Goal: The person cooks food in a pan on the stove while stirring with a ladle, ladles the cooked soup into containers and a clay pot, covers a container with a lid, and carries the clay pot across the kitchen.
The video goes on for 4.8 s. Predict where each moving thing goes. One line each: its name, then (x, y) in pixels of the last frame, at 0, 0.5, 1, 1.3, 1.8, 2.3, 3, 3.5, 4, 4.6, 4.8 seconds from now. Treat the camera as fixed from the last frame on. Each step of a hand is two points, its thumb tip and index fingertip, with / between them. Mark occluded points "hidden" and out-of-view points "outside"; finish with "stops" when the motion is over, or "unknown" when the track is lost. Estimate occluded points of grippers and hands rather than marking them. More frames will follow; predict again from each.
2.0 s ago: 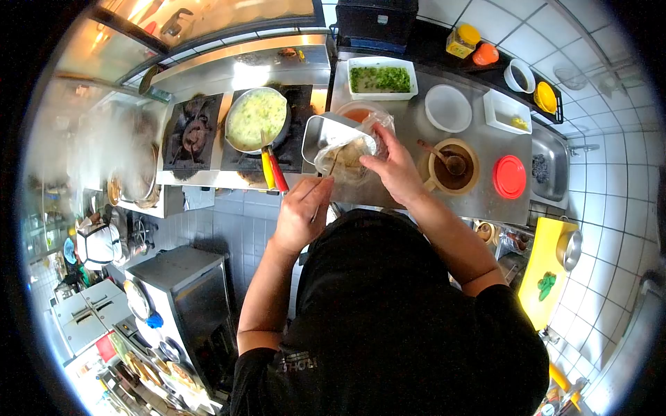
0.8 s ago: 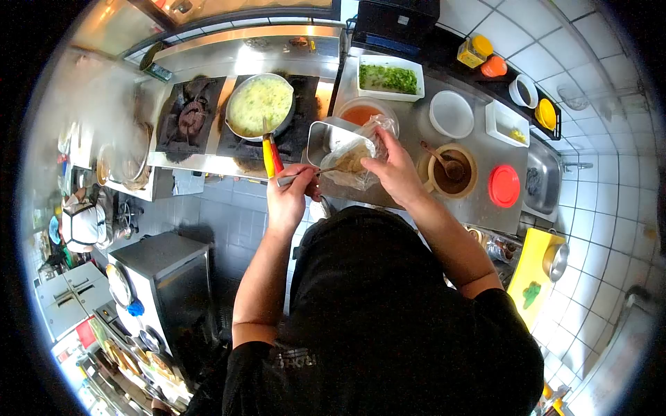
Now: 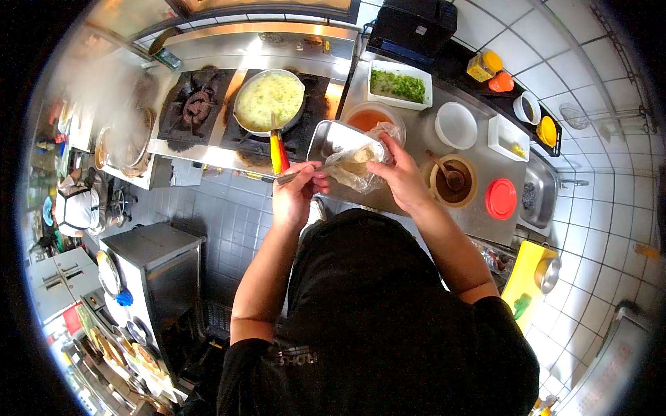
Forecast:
metal spoon: (317, 170) (309, 166) (296, 154) (336, 173) (322, 163) (318, 162) (251, 127) (339, 163) (333, 162) (319, 161) (318, 161)
left hand: (309, 167)/(318, 163) (288, 167)/(299, 163) (283, 163)/(293, 158) (337, 180)/(344, 171) (317, 159)/(323, 158) (313, 159)/(322, 156) (241, 138)/(246, 134) (336, 170)/(341, 161) (332, 164)/(335, 161) (315, 157)/(322, 158) (313, 156)/(320, 156)
right hand: (370, 163)/(376, 135) (375, 158)/(379, 135) (379, 158)/(384, 135) (379, 159)/(384, 134) (375, 164)/(387, 134) (371, 167)/(375, 138) (377, 157)/(379, 136) (378, 159)/(390, 130) (374, 162)/(388, 130) (370, 163)/(379, 133) (368, 164)/(378, 134)

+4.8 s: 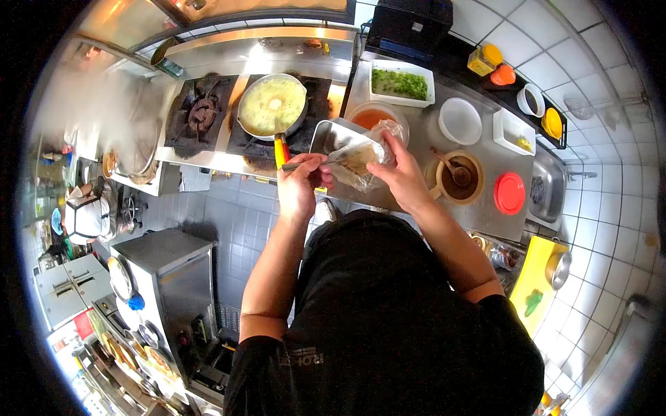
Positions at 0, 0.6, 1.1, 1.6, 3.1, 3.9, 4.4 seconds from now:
metal container with plastic bag: (349, 151) (346, 154) (353, 146) (357, 143) (368, 142) (386, 148) (410, 168)
metal spoon: (319, 163) (319, 164) (319, 166) (316, 163) (331, 158) (354, 162) (376, 182)
left hand: (315, 158)/(322, 158) (313, 160)/(322, 156) (304, 167)/(312, 162) (298, 165)/(309, 161) (319, 157)/(328, 153) (355, 154)/(355, 149) (379, 147)/(379, 140)
right hand: (369, 164)/(379, 133) (369, 166)/(372, 137) (376, 157)/(377, 134) (378, 154)/(384, 132) (389, 153)/(393, 131) (407, 159)/(404, 137) (439, 172)/(429, 150)

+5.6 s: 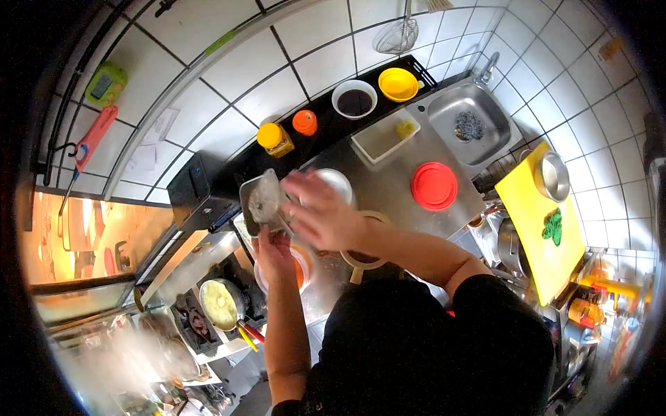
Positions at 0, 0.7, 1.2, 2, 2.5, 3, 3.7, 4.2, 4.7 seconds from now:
metal container with plastic bag: (264, 204) (255, 170) stops
stack of yellow bowls: (399, 84) (396, 80) (395, 83) (408, 79) (378, 191) (388, 213) (404, 83) stops
small yellow bowl: hidden hidden hidden hidden hidden (374, 207) (323, 246) (332, 244) (421, 215)
left hand: (264, 228)/(263, 223) (292, 269)/(287, 263) (264, 199)/(244, 177) (280, 174)/(266, 151) (363, 195)/(359, 181) (357, 203)/(354, 196) (308, 248)/(316, 246) (317, 248)/(323, 245) (374, 252)/(376, 248)
right hand: (300, 224)/(290, 207) (400, 96)/(396, 93) (399, 86)/(399, 72) (425, 77)/(425, 73) (395, 185)/(392, 178) (390, 209)/(385, 207) (415, 87)/(415, 91) (373, 212)/(367, 206) (434, 219)/(433, 221)

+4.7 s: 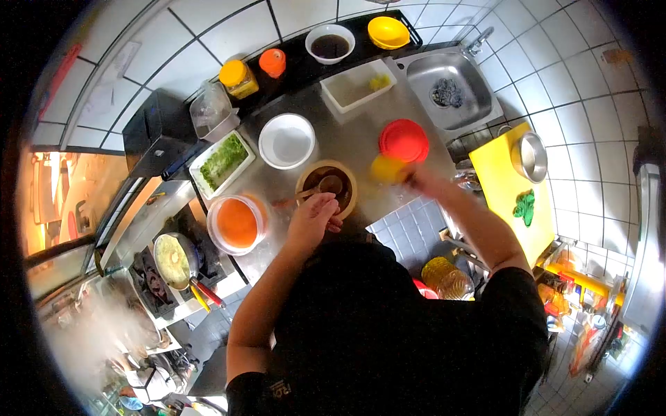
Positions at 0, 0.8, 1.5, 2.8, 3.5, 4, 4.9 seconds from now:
yellow-handled ladle: (196, 292) (189, 291) (174, 289) (181, 289) (179, 299) (180, 291) (180, 294)
small yellow bowl: (388, 170) (362, 159) stops
left hand: (333, 202)/(336, 199) (192, 303)/(177, 304) (170, 306)/(173, 307) (172, 307)/(176, 307) (170, 318)/(173, 317) stops
right hand: (403, 175)/(401, 178) (388, 184)/(399, 168) (405, 224)/(420, 215) (413, 248)/(419, 236) (398, 250)/(413, 245) (399, 244)/(412, 240) (407, 235)/(410, 227)

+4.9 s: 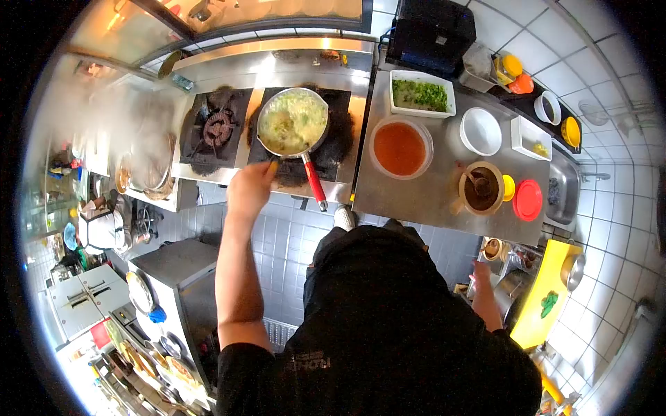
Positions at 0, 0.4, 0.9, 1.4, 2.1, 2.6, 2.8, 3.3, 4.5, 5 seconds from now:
yellow-handled ladle: (278, 156) (267, 156) (304, 159) (293, 145) (284, 173) (275, 157) (284, 160) (299, 179) (287, 172) (277, 152)
left hand: (272, 166)/(268, 174) (261, 183)/(258, 181) (318, 205)/(317, 192) (295, 181)/(299, 170) (286, 187)/(287, 178) (265, 178)/(266, 169) (287, 198)/(288, 182) (294, 215)/(299, 201) (292, 192)/(293, 183) (277, 181)/(273, 169)

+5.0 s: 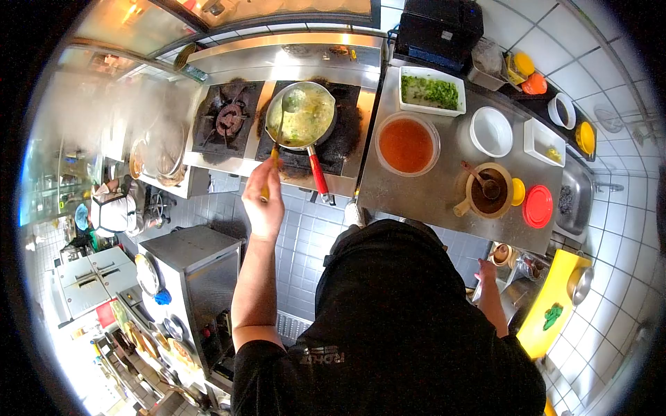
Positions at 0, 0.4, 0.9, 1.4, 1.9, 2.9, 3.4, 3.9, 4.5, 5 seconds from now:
yellow-handled ladle: (277, 144) (269, 167) (306, 155) (288, 137) (285, 159) (282, 155) (256, 159) (294, 169) (306, 141) (303, 156)
left hand: (275, 171)/(272, 160) (264, 205)/(269, 189) (301, 188)/(306, 175) (288, 170)/(293, 159) (280, 176)/(281, 169) (262, 170)/(269, 162) (244, 190)/(247, 178) (296, 211)/(297, 194) (311, 174)/(314, 159) (305, 193)/(309, 177)

